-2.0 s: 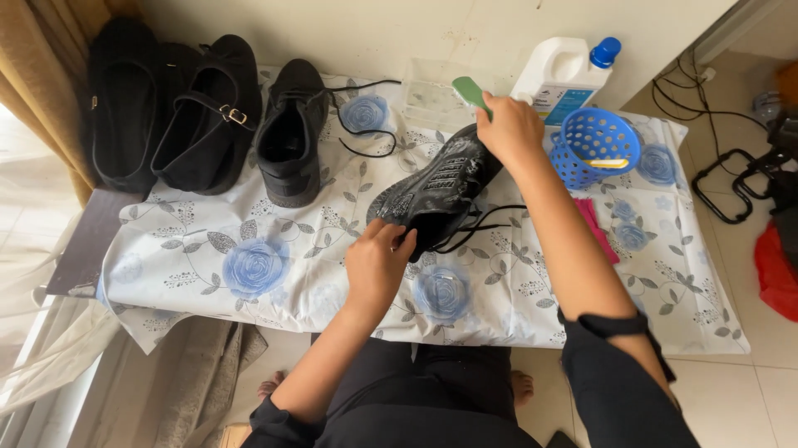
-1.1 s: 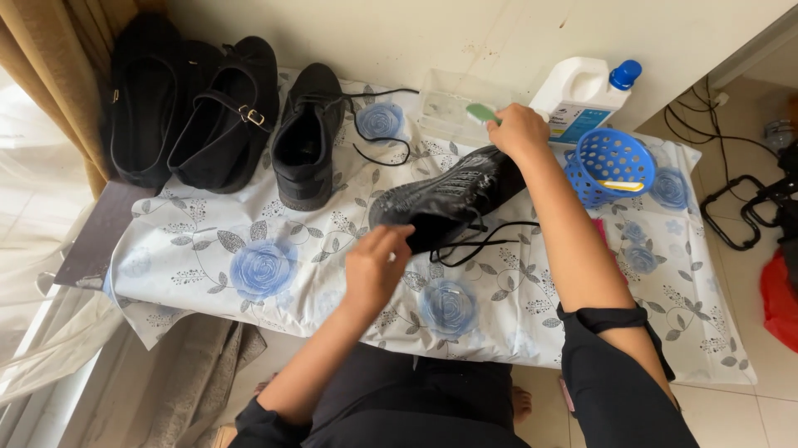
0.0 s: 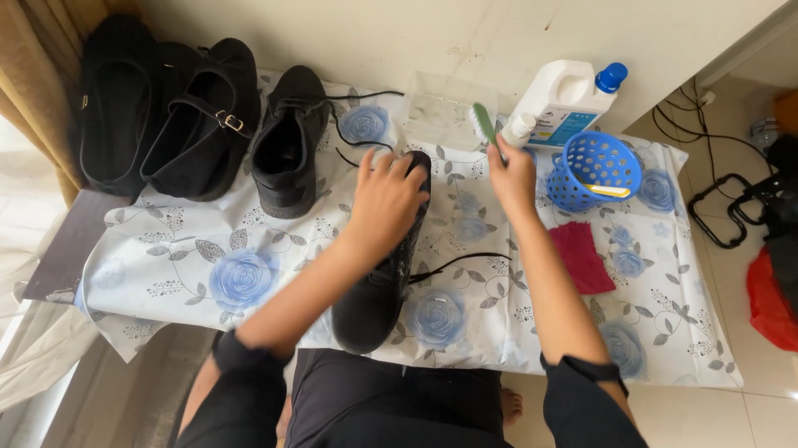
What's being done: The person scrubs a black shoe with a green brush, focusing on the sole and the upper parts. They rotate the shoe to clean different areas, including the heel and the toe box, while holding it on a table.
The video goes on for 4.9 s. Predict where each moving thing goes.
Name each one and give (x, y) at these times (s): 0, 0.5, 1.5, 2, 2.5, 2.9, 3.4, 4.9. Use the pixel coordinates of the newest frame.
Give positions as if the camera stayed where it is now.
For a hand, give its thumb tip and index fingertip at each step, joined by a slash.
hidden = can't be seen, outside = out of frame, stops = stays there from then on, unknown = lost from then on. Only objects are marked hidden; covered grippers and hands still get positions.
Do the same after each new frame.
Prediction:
black lace-up sneaker: (384, 261) (388, 236) (394, 245) (407, 245) (397, 255) (387, 253) stops
green scrub brush: (486, 128) (435, 245) (403, 277) (439, 242) (420, 222) (401, 237) (402, 253) (409, 244)
left hand: (424, 196)/(420, 176) (397, 328)/(356, 260) (370, 326)/(354, 252) (413, 232)/(403, 208) (400, 214)/(404, 206) (378, 208)/(392, 202) (373, 206)/(392, 207) (360, 203)/(391, 206)
right hand: (487, 150)/(494, 137) (440, 278)/(447, 253) (409, 316)/(410, 285) (434, 278)/(447, 248) (418, 267)/(426, 230) (403, 279)/(409, 245) (399, 300)/(407, 260) (412, 285)/(416, 251)

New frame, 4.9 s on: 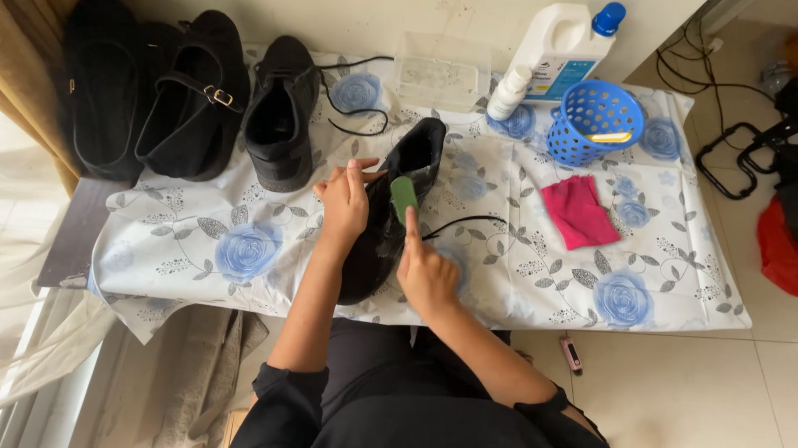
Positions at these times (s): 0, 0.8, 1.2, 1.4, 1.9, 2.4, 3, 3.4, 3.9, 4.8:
black lace-up sneaker: (384, 214) (386, 213) (383, 209) (387, 202) (370, 209) (402, 201) (392, 177) (381, 177) (401, 187) (423, 165)
green scrub brush: (404, 202) (409, 195) (399, 195) (392, 235) (482, 183) (486, 186) (397, 205) (417, 200) (480, 76) (475, 78)
left hand: (351, 161)/(383, 164) (351, 164)/(388, 173) (351, 164)/(379, 162) (353, 162)/(387, 169) (441, 192)/(425, 163) (439, 171)/(437, 164) (359, 221)/(349, 180) (359, 228)/(353, 191) (349, 222)/(370, 214) (466, 270)/(487, 225)
right hand: (411, 242)/(411, 208) (407, 241)/(414, 205) (395, 245)/(400, 205) (395, 282)/(395, 245) (482, 211)/(485, 191) (487, 226)/(493, 196) (408, 252)/(400, 219) (430, 245)/(427, 208) (485, 97)/(487, 79) (482, 93)/(485, 81)

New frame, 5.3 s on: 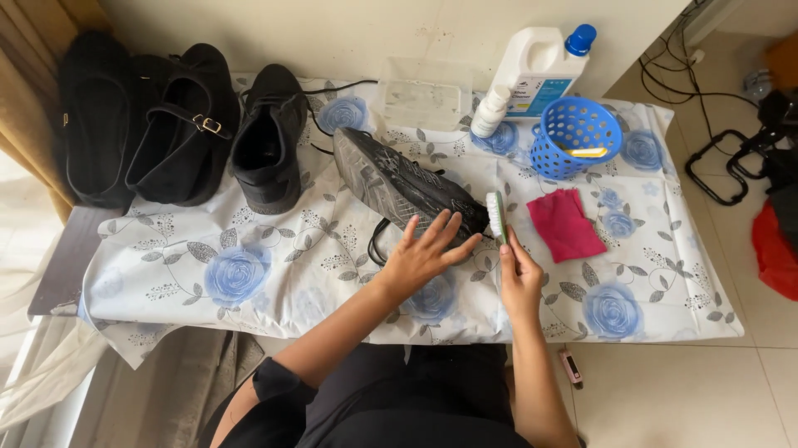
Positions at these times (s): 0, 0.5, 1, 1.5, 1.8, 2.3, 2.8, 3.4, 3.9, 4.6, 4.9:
black lace-up sneaker: (405, 190) (393, 180) (382, 186) (390, 195) (385, 198) (359, 194) (366, 208) stops
green scrub brush: (497, 220) (454, 198) (455, 175) (445, 212) (423, 226) (389, 232) (394, 224) (422, 257) (390, 205) (397, 230) (391, 242)
left hand: (440, 243)/(476, 238) (433, 252)/(412, 204) (413, 253)/(392, 212) (423, 280)/(412, 238) (416, 283)/(402, 238) (381, 269)/(348, 215) (391, 282)/(380, 251) (384, 271)/(362, 234) (390, 286)/(373, 250) (383, 286)/(382, 260) (386, 288)/(379, 256)
right hand: (507, 253)/(510, 234) (464, 245)/(457, 216) (470, 221)/(461, 182) (457, 253)/(459, 220) (441, 271)/(433, 236) (409, 283)/(404, 250) (411, 265)/(401, 228) (439, 310)/(429, 270) (407, 243)/(396, 207) (411, 274)/(401, 237) (405, 286)/(395, 247)

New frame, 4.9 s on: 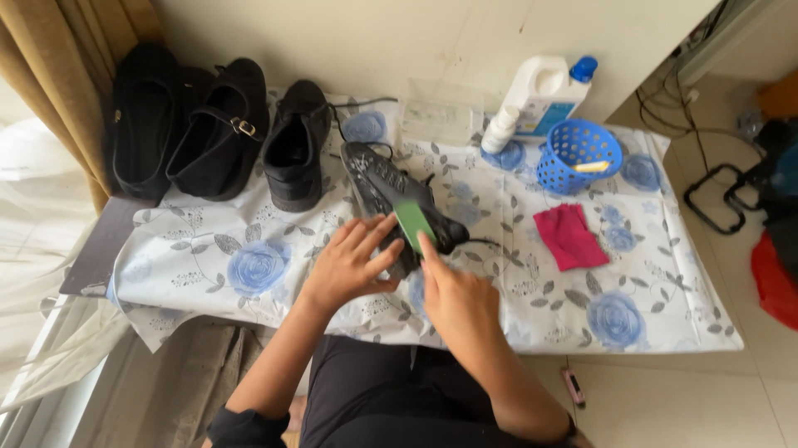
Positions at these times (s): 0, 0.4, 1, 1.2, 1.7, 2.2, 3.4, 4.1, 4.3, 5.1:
black lace-up sneaker: (390, 202) (395, 209) (402, 212) (398, 213) (399, 222) (386, 216) (389, 130) (394, 102) (389, 102) (398, 140)
green scrub brush: (415, 228) (425, 227) (459, 246) (427, 215) (453, 249) (400, 213) (495, 145) (479, 87) (475, 112) (457, 112)
left hand: (406, 273)/(402, 242) (408, 281)/(414, 256) (401, 277)/(416, 260) (402, 281)/(417, 263) (397, 287)/(409, 278) (397, 286)/(411, 278) (406, 172)/(356, 115) (413, 155)/(366, 84) (405, 146)/(358, 68) (412, 173)/(396, 101)
right hand: (427, 268)/(418, 233) (438, 265)/(432, 236) (480, 285)/(466, 259) (447, 243)/(432, 221) (479, 278)/(463, 261) (415, 243)/(405, 222) (499, 196)/(503, 164) (490, 119)/(487, 100) (475, 124)/(476, 111) (466, 123)/(467, 115)

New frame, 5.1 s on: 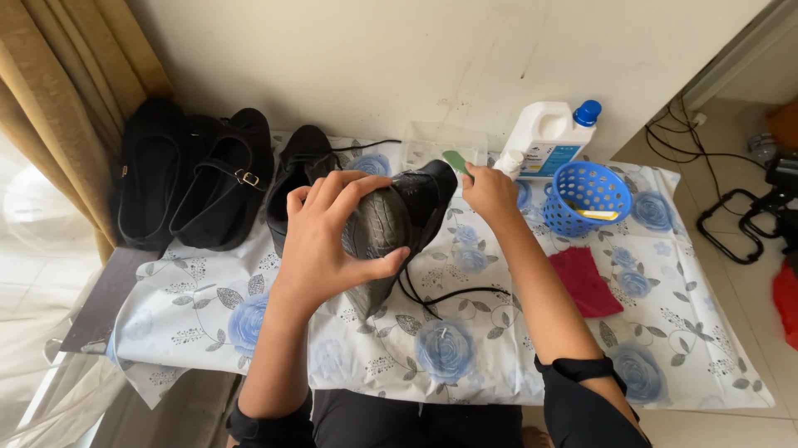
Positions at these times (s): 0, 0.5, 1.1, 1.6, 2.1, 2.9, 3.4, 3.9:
black lace-up sneaker: (393, 224) (406, 230) (375, 231) (376, 238) (390, 258) (373, 242) (355, 225) (351, 216)
green scrub brush: (458, 164) (455, 233) (412, 185) (417, 196) (436, 242) (423, 217) (392, 249) (375, 287)
left hand: (407, 259)/(391, 184) (432, 250)/(410, 179) (399, 239)/(371, 175) (402, 253)/(377, 189) (413, 286)/(398, 213) (393, 260)/(371, 192) (370, 234)/(341, 176) (357, 222)/(330, 164)
right hand: (467, 176)/(468, 166) (467, 287)/(465, 255) (422, 241)/(421, 206) (433, 249)/(426, 213) (460, 299)/(448, 260) (430, 270)/(429, 235) (395, 292)/(394, 263) (382, 323)/(379, 296)

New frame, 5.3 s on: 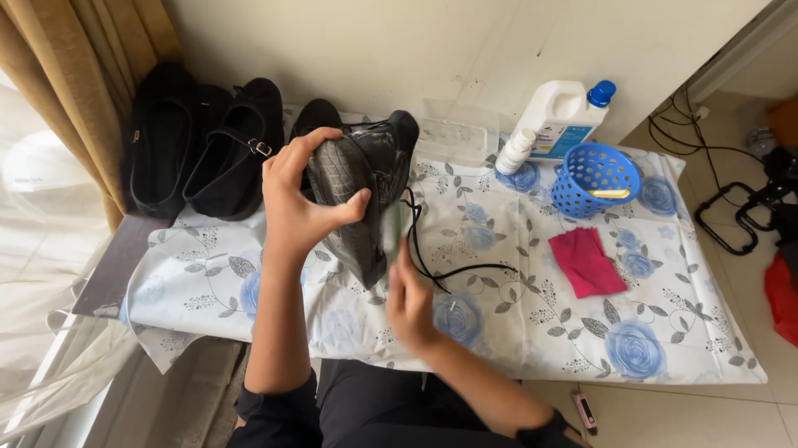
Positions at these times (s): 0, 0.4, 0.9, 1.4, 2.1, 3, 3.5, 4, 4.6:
black lace-up sneaker: (364, 182) (381, 196) (440, 239) (431, 225) (416, 226) (435, 237) (425, 220) (404, 203) (417, 231)
green scrub brush: (395, 230) (440, 195) (471, 174) (494, 202) (461, 171) (490, 195) (461, 149) (459, 184) (457, 159)
left hand: (370, 193)/(336, 134) (402, 210)/(374, 148) (460, 276)/(453, 212) (454, 256)/(438, 191) (436, 257)/(415, 194) (453, 276)/(440, 209) (457, 245)/(440, 178) (429, 217)/(397, 157) (444, 256)/(422, 197)
right hand: (397, 270)/(398, 238) (454, 249)/(451, 209) (504, 210)/(477, 182) (535, 250)/(499, 220) (481, 224)/(473, 182) (534, 231)/(501, 206) (479, 195)/(468, 160) (479, 242)/(466, 201) (481, 204)/(468, 169)

